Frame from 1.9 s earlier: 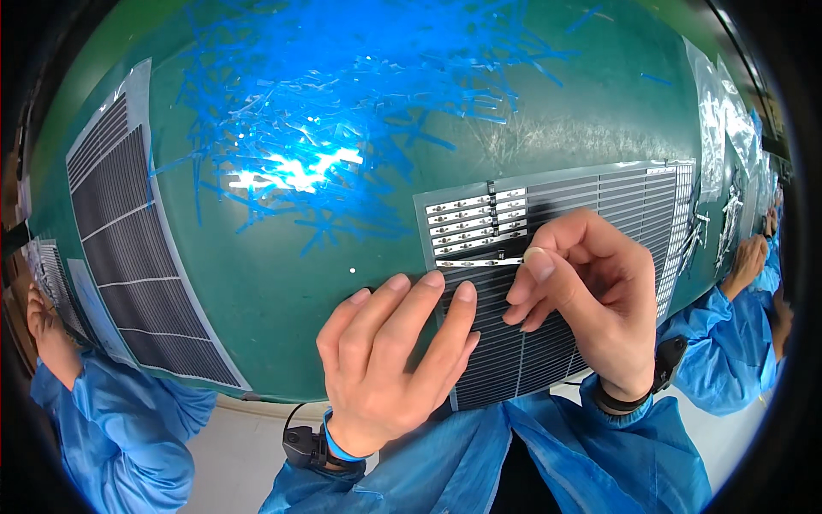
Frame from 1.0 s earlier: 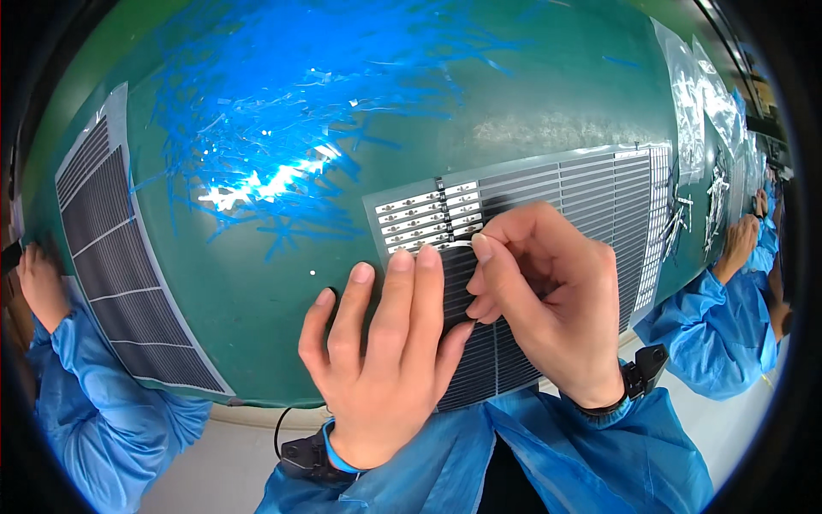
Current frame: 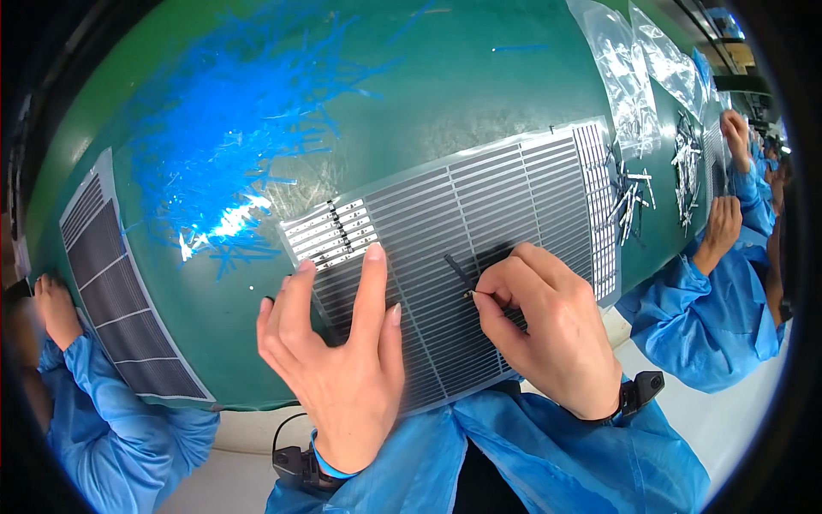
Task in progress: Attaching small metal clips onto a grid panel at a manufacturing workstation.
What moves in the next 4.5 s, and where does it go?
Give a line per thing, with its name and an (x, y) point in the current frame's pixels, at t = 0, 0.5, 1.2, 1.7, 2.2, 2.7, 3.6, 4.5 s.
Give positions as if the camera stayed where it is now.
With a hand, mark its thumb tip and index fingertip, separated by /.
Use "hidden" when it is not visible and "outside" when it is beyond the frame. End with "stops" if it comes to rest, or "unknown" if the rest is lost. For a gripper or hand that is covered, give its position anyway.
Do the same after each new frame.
thin white metal clip strip: (465, 280) (470, 277) (449, 356) (420, 368) (452, 393) (442, 374) (425, 299) (358, 276)
left hand: (384, 315)/(380, 261) (396, 344)/(384, 304) (428, 366)/(431, 352) (420, 370)/(419, 360) (437, 399)/(438, 387) (406, 378)/(409, 369) (210, 285)/(200, 261) (366, 336)/(349, 300)
right hand: (490, 299)/(497, 291) (496, 304)/(507, 297) (466, 361)/(473, 352) (458, 364)/(454, 352) (438, 382)/(432, 371) (448, 381)/(456, 361) (469, 293)/(473, 288) (398, 257)/(400, 263)

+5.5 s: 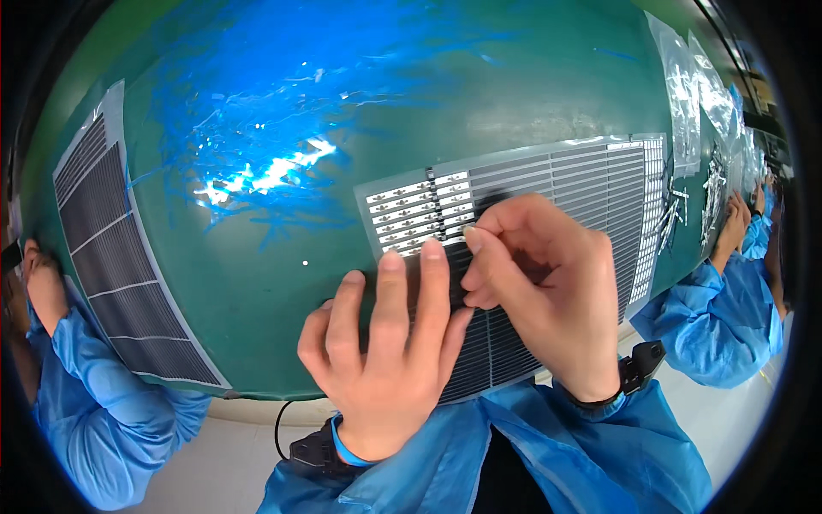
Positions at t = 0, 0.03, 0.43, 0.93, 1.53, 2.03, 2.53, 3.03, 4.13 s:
thin white metal clip strip: hidden hidden hidden (662, 221) (601, 319) (585, 339) (558, 361) (568, 372) (447, 269)
left hand: (448, 307)/(423, 254) (449, 306)/(424, 253) (445, 297)/(452, 239) (440, 314)/(391, 275) (552, 353)/(569, 303) (534, 345)/(549, 331) (510, 358)/(522, 341) (508, 372)/(520, 366) (405, 331)/(403, 299)
right hand: (480, 236)/(480, 239) (479, 236)/(478, 240) (688, 218)/(681, 220) (666, 229)/(666, 231) (588, 330)/(597, 312) (575, 337)/(582, 330) (571, 357)/(570, 349) (556, 367)/(567, 349) (497, 258)/(495, 262)

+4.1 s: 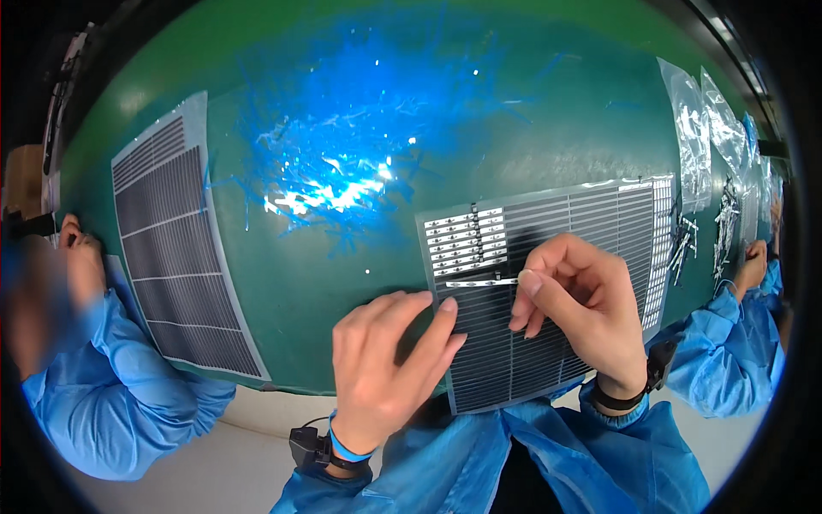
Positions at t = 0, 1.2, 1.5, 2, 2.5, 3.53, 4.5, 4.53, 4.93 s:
thin white metal clip strip: (485, 283) (467, 277) (457, 271) (472, 273) stops
thin white metal clip strip: hidden hidden hidden (668, 233) (680, 239) (551, 382) (538, 409) (541, 402) (546, 368)
left hand: (442, 341)/(445, 309) (485, 329)/(474, 281) (487, 324)/(490, 275) (474, 323)/(440, 275) (537, 368)/(513, 310) (546, 400)/(544, 383) (521, 414)/(534, 401) (529, 422)/(541, 412) (495, 383)/(499, 373)
right hand: (526, 277)/(525, 281) (550, 257)/(542, 265) (683, 243)/(688, 238) (670, 247)/(678, 243) (674, 263)/(674, 260) (577, 368)/(574, 350) (557, 397)/(555, 387) (549, 402)/(547, 391) (551, 380)/(554, 359)

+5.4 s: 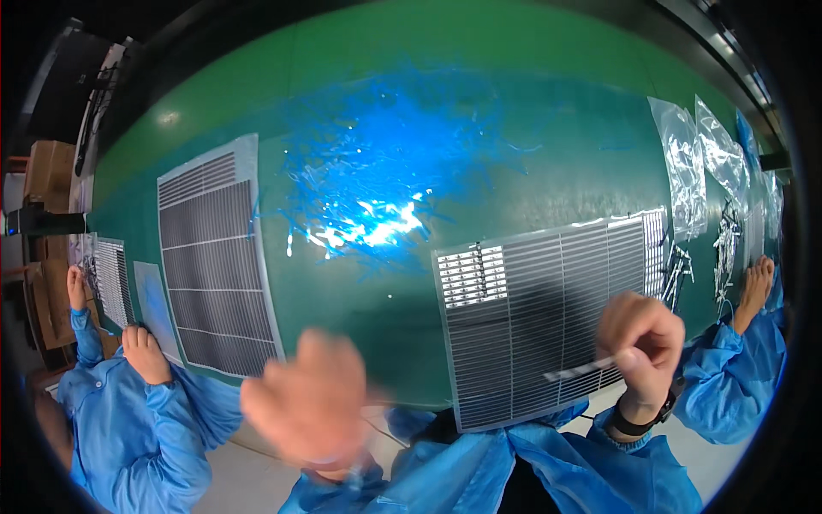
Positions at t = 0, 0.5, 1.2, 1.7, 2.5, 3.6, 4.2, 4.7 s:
thin white metal clip strip: (581, 369) (492, 316) (473, 315) (468, 310) (467, 307) (483, 306) stops
thin white metal clip strip: hidden hidden hidden hidden hidden (643, 277) (543, 375) (534, 372)
left hand: (341, 333)/(340, 329) (446, 360)/(447, 333) (451, 366)/(454, 333) (464, 356)/(455, 314) (468, 349)/(486, 310) (522, 399)/(513, 347) (520, 385)/(527, 368) (510, 377)/(514, 359)
right hand: (607, 358)/(613, 348) (524, 315)/(525, 315) (509, 309)/(504, 310) (503, 314)/(505, 313) (664, 269)/(651, 278) (659, 303)/(655, 302) (562, 380)/(570, 365) (557, 378)/(556, 368)

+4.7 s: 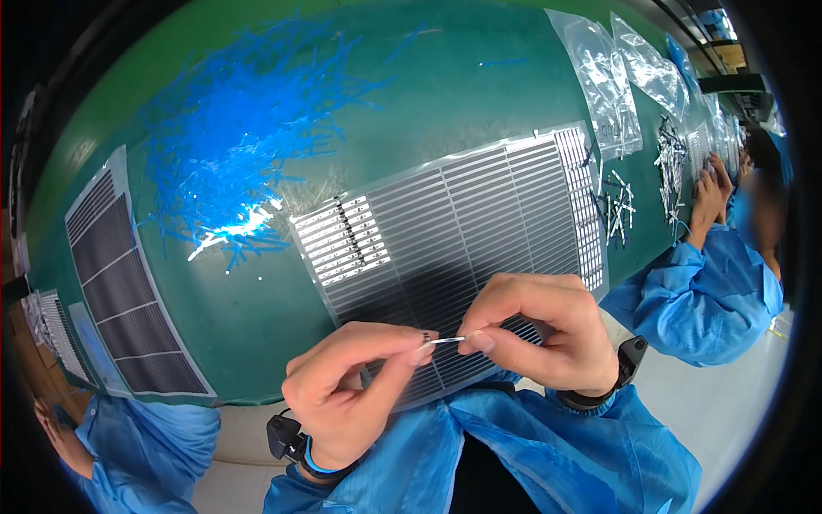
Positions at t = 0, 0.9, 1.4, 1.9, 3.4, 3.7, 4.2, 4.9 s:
thin white metal clip strip: (443, 341) (435, 350) (420, 298) (373, 292) (366, 279) (343, 285) (366, 277) (366, 277)
thin white metal clip strip: hidden hidden hidden hidden hidden hidden (613, 211) (445, 330)
thin dark-backed metal clip strip: hidden hidden hidden hidden hidden hidden (592, 215) (452, 334)
left hand: (418, 349)/(414, 329) (390, 362)/(392, 347) (234, 274)/(223, 249) (366, 346)/(356, 311) (397, 326)/(391, 277) (377, 322)/(362, 281) (406, 354)/(352, 308) (433, 337)/(426, 300)
right hand: (475, 344)/(469, 333) (467, 354)/(468, 341) (460, 300)/(468, 299) (413, 286)/(410, 288) (593, 204)/(579, 235) (624, 215)/(636, 204) (624, 218)/(627, 216) (456, 342)/(446, 317)

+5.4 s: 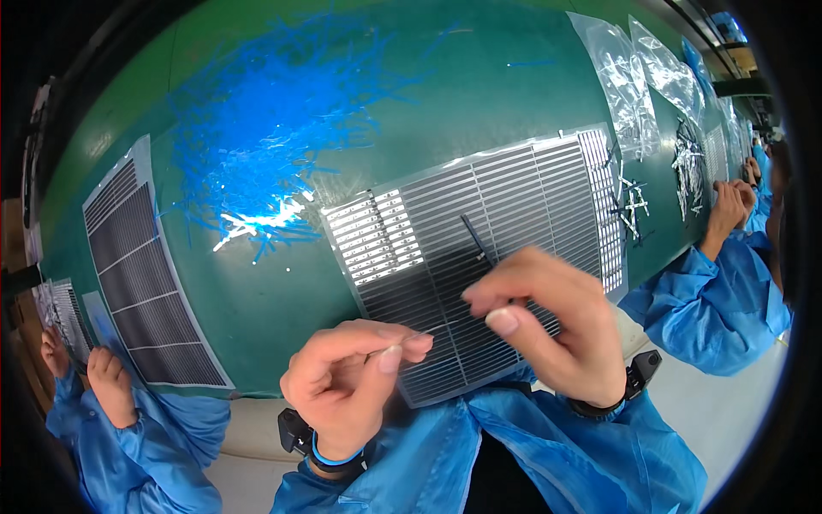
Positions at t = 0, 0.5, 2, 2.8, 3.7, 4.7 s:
thin white metal clip strip: (414, 338) (435, 338) (516, 375) (413, 305) (411, 300) (395, 289)
left hand: (392, 345)/(385, 329) (402, 345)/(400, 331) (281, 297)/(270, 266) (254, 265)/(232, 226) (233, 295)/(177, 252) (379, 343)/(372, 312)
right hand: (487, 319)/(480, 305) (466, 338)/(471, 326) (527, 357)/(533, 348) (454, 305)/(457, 307) (448, 296)/(453, 297) (434, 278)/(431, 282)

